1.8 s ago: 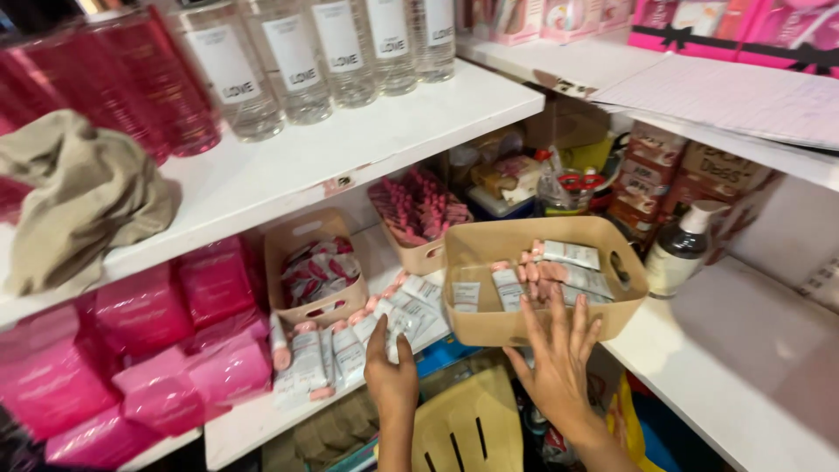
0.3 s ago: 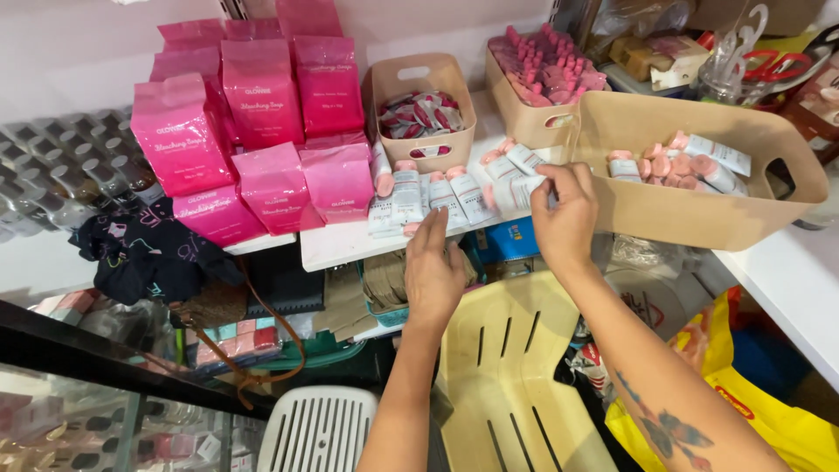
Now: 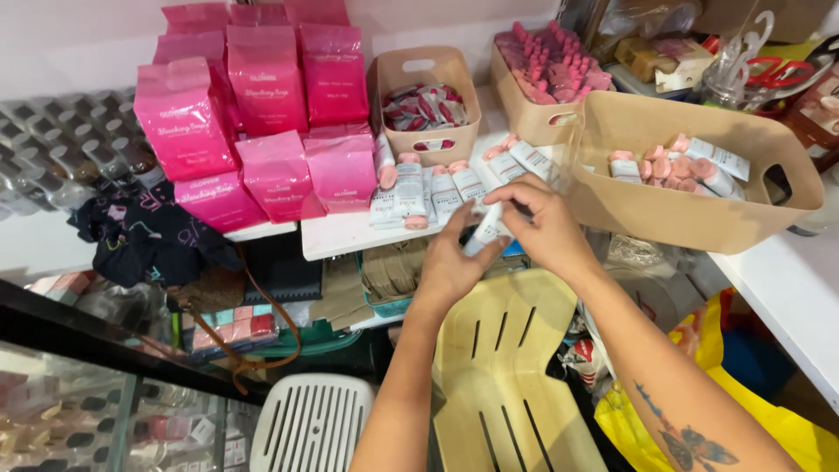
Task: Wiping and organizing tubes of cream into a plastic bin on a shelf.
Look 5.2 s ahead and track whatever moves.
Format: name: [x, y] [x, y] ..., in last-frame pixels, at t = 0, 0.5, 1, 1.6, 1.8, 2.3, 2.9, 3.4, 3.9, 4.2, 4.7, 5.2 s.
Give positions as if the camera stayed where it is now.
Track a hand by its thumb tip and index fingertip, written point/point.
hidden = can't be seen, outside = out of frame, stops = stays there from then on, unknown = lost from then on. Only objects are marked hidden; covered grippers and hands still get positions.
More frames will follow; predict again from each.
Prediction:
white cream tube with pink cap: [488, 228] [408, 241] [445, 196] [665, 112] [659, 118] [644, 132] [626, 152] hidden hidden hidden hidden hidden
white cream tubes with pink caps: [468, 184] [471, 186] [517, 151] [670, 150] [653, 161] [615, 155] stops
white cream tube with pink cap: [412, 194] [412, 194] [412, 194] [412, 194] [412, 194] [412, 194] hidden hidden [399, 199] [404, 167] [401, 181] [392, 187]
white cream tube with pink cap: [444, 194] [444, 194] [444, 194] [444, 194] [444, 194] [444, 194] [444, 194] [444, 194] [444, 194] [444, 194] [444, 194] [421, 180]
left hand: [497, 245]/[467, 203] [418, 238]/[416, 225] [463, 212]/[439, 192] [665, 139]/[658, 102] [657, 157]/[634, 116] [648, 129]/[650, 92] [448, 196]/[439, 168] [384, 234]/[377, 188] [381, 223]/[367, 191] [367, 192]/[380, 189] [368, 187]/[384, 187] [371, 198]/[370, 188]
right hand: [507, 208]/[492, 200] [469, 209]/[491, 200] [542, 153]/[560, 129] [716, 121]/[719, 105] [684, 139]/[682, 117] [687, 135]/[672, 114] [491, 182]/[483, 152] [394, 191]/[381, 157] [386, 183]/[375, 171] [392, 204]/[382, 188] [383, 238]/[374, 220] [401, 202]/[416, 170]

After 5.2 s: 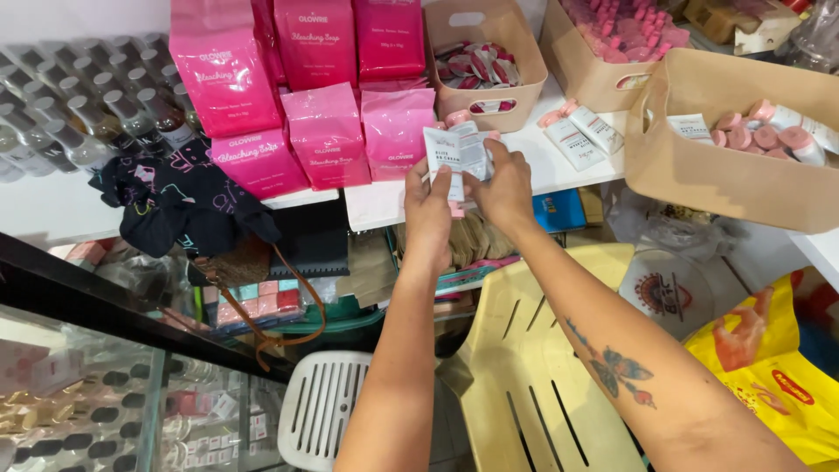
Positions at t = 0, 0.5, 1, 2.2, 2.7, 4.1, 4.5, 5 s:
white cream tube with pink cap: [444, 160] [449, 177] [514, 150] hidden hidden hidden hidden hidden
white cream tube with pink cap: [476, 153] [518, 134] [681, 91] hidden hidden hidden hidden hidden
left hand: [445, 168]/[440, 157] [463, 187]/[447, 173] [562, 170]/[522, 144] [803, 80]/[781, 21] [525, 195]/[491, 163] [486, 216]/[464, 169] [493, 210]/[479, 159] [508, 208]/[480, 155]
right hand: [470, 176]/[490, 139] [527, 149]/[543, 116] [759, 112]/[779, 82] outside [609, 191]/[614, 157] [527, 203]/[519, 183] [519, 206]/[507, 160] [521, 199]/[503, 159]

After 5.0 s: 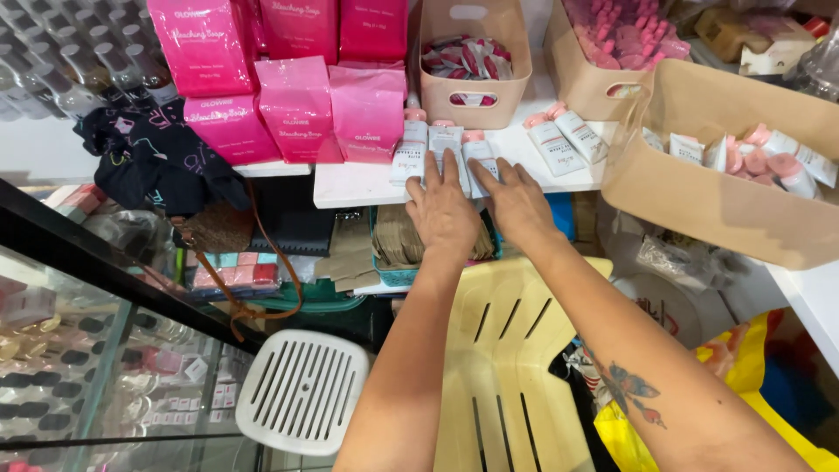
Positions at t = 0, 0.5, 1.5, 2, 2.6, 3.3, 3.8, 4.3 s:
white cream tube with pink cap: [446, 147] [444, 140] [744, 129] [705, 143] [665, 158] stops
white cream tube with pink cap: [480, 159] [499, 154] [738, 175] [725, 179] [705, 175] stops
bunch of white cream tubes with pink caps: [413, 148] [413, 148] [413, 148] [413, 148] [413, 148] [413, 148] [447, 171] [481, 179]
left hand: [470, 207]/[448, 151] [449, 186]/[435, 153] [779, 141]/[777, 125] [769, 125]/[750, 116] [442, 204]/[424, 168] [431, 193]/[396, 178] [457, 195]/[419, 181] [483, 177]/[473, 187]
right hand: [489, 200]/[473, 158] [523, 175]/[518, 146] [816, 144]/[813, 117] [787, 178]/[769, 151] [515, 206]/[504, 154] [458, 212]/[455, 191] [474, 183]/[491, 163] [503, 189]/[514, 164]

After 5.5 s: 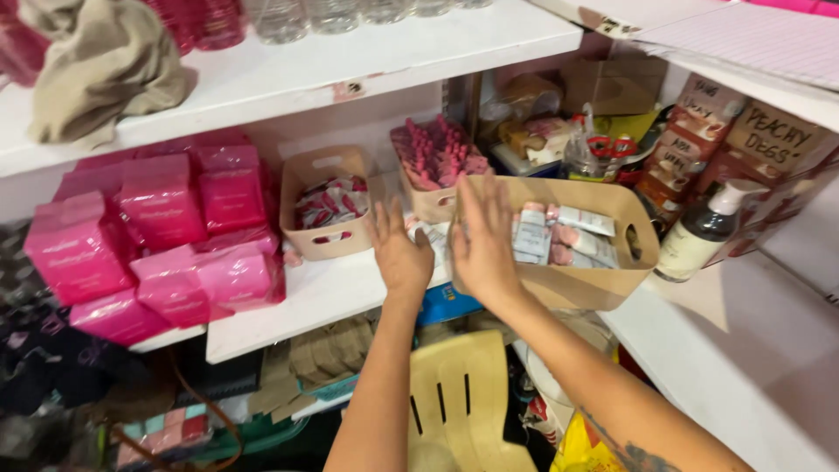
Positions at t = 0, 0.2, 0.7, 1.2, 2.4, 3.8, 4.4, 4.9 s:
white cream tube with pink cap: [291, 253] [291, 253] [291, 253] [291, 253] [292, 274] [351, 274] [495, 197] hidden
pair of white cream tubes with pink caps: [432, 241] [432, 241] [432, 241] [432, 241] [432, 241] [384, 263] [544, 196] hidden
left hand: [416, 231]/[393, 200] [369, 288]/[342, 255] [306, 332]/[286, 299] [296, 306]/[264, 271] [305, 301]/[274, 289] [370, 283]/[339, 276] [542, 206]/[487, 187] [524, 208]/[490, 172]
right hand: [459, 228]/[465, 178] [391, 286]/[382, 241] [359, 305]/[367, 279] [302, 316]/[281, 274] [315, 313]/[295, 274] [379, 277]/[388, 253] [558, 197]/[575, 172] [583, 195]/[605, 150]

